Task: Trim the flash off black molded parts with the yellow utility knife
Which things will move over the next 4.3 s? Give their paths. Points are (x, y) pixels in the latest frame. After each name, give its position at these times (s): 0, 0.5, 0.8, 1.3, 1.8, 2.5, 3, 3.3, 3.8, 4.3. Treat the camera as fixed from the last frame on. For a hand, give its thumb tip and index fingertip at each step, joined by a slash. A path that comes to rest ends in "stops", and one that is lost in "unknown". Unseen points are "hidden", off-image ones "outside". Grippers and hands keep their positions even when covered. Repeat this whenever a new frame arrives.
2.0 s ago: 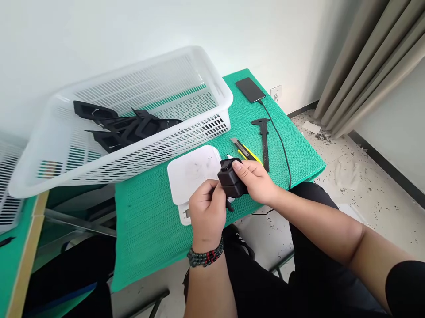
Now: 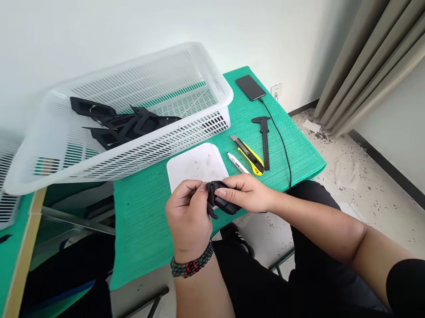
black rectangular molded part: (224, 198) (230, 191) (239, 174) (245, 164) (244, 163) (236, 166) (232, 175) (226, 181) (220, 194) (236, 167)
black strip of flash: (211, 205) (210, 200) (234, 200) (244, 188) (245, 190) (238, 194) (214, 201) (216, 198) (208, 191) (217, 187)
left hand: (204, 186)/(205, 194) (208, 187)/(211, 195) (225, 183)/(227, 194) (241, 181)/(241, 190) (250, 183)/(250, 188) (243, 184)/(243, 186) (223, 185)/(223, 188) (225, 183)/(222, 187) (201, 183)/(201, 190) (207, 180)/(210, 186)
right hand: (210, 195)/(235, 201) (224, 170)/(225, 188) (233, 151)/(234, 165) (247, 142)/(246, 153) (247, 141)/(245, 154) (232, 149)/(232, 162) (225, 161)/(232, 179) (224, 168)/(233, 188) (204, 205)/(232, 201) (240, 150)/(239, 170)

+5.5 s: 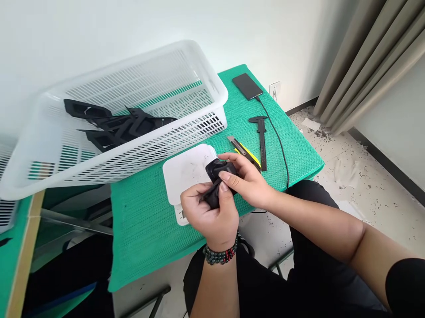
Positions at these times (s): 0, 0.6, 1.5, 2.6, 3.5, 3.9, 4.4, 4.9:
black rectangular molded part: (221, 171) (234, 164) (234, 170) (223, 183) (234, 171) stops
black strip of flash: (212, 196) (219, 184) (198, 186) (189, 204) (190, 189) (195, 193) (193, 198) (224, 191)
left hand: (225, 183)/(210, 189) (229, 183)/(206, 174) (191, 182)/(184, 180) (172, 202)/(176, 204) (166, 194)/(168, 198) (169, 195)/(171, 198) (161, 195)/(172, 206) unknown
right hand: (215, 176)/(219, 158) (231, 153)/(226, 150) (229, 162)/(217, 156) (212, 194)/(209, 172) (220, 172)/(222, 154) (221, 171)/(224, 153) (219, 169)/(223, 146) (233, 156)/(226, 150)

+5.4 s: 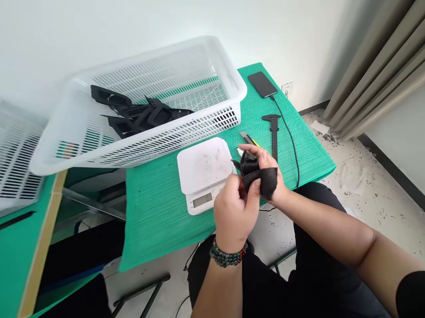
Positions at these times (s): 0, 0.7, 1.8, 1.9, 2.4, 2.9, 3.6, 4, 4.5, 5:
black rectangular molded part: (250, 164) (239, 178) (248, 169) (249, 170) (245, 183) (237, 182) (230, 199) (233, 189) (244, 190) (276, 151)
black strip of flash: (260, 180) (226, 176) (241, 173) (241, 173) (234, 191) (232, 184) (219, 211) (218, 201) (234, 187) (139, 186)
left hand: (253, 180)/(247, 191) (224, 178)/(236, 186) (237, 176)/(240, 187) (234, 174)/(237, 187) (238, 178)/(240, 182) (225, 179)/(235, 186) (232, 197)/(229, 205) (213, 181)/(222, 197) (233, 185)/(237, 202) (124, 185)/(147, 199)
right hand: (263, 149)/(239, 150) (231, 175)/(224, 169) (251, 149)/(250, 158) (249, 151)/(249, 158) (228, 167)/(227, 172) (233, 167)/(238, 177) (216, 206)/(229, 200) (221, 193)/(225, 168) (232, 165)/(243, 171) (277, 123)/(263, 136)

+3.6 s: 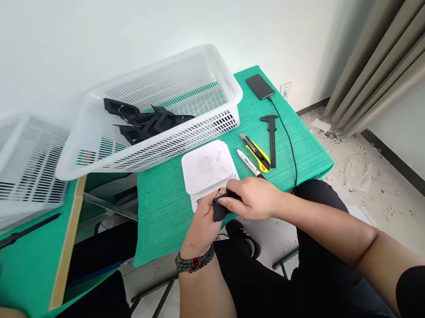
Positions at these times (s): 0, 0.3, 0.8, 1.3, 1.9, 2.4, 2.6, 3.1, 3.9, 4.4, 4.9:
black rectangular molded part: (230, 198) (231, 188) (242, 188) (272, 150) (278, 147) (251, 180) (240, 185) (220, 181) (192, 170) (204, 167) (204, 167)
black strip of flash: (220, 209) (218, 200) (232, 186) (146, 188) (161, 181) stops
left hand: (231, 196)/(229, 204) (213, 181)/(222, 196) (230, 184)/(236, 201) (133, 186)/(154, 199) (150, 193)/(132, 193) (266, 184)/(260, 164) (254, 190)/(235, 166) (226, 190)/(226, 181) (202, 174)/(200, 159) (214, 172)/(215, 159) (217, 171)/(216, 159)
right hand: (216, 204)/(230, 198) (219, 192)/(224, 168) (229, 166)/(241, 171) (271, 123)/(259, 136) (281, 120)/(263, 131) (249, 145)/(218, 175) (238, 154)/(214, 179) (228, 179)/(218, 175) (235, 168)/(226, 164) (234, 170)/(231, 174) (236, 170)/(232, 174)

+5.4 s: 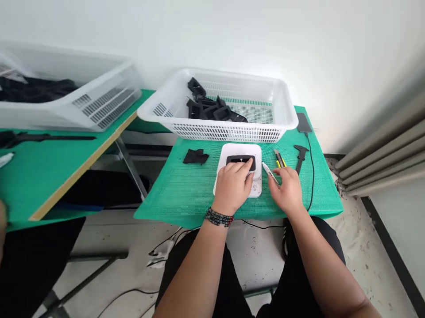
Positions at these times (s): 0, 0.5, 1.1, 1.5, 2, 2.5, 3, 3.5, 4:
black rectangular molded part: (241, 163) (241, 161) (241, 160) (244, 159) (244, 159) (242, 158) (244, 158) (235, 154) (233, 157)
left hand: (251, 173)/(253, 159) (246, 169)/(251, 164) (242, 167)/(244, 158) (243, 167)/(246, 159) (241, 167)/(243, 158) (236, 166)/(235, 151) (238, 167)/(241, 158) (234, 161)/(233, 161) (230, 164)/(228, 166)
right hand: (270, 177)/(270, 173) (273, 179)/(271, 170) (271, 175)/(270, 170) (268, 179)/(269, 173) (271, 177)/(270, 173) (272, 175)/(272, 172) (278, 174)/(279, 167) (294, 164)/(300, 157) (297, 167)/(299, 156)

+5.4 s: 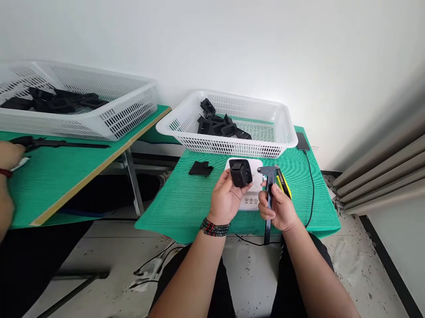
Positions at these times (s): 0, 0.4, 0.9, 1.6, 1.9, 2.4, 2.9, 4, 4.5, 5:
black rectangular molded part: (240, 172) (251, 191) (245, 186) (236, 179) (240, 181) (243, 185) (237, 186) (234, 197) (235, 197) (231, 187)
black caliper: (270, 187) (265, 188) (272, 187) (266, 191) (265, 190) (259, 193) (260, 192) (256, 206) (256, 206) (267, 195)
left hand: (235, 172)/(236, 171) (240, 176)/(246, 173) unknown
right hand: (272, 183)/(263, 185) (265, 186)/(257, 184) (267, 188)/(260, 187) (263, 193)/(263, 204) (262, 196)/(268, 211) (257, 200)/(261, 212) (259, 199)/(268, 213) (258, 209)/(256, 215) (258, 210)/(251, 212) (263, 199)/(263, 204)

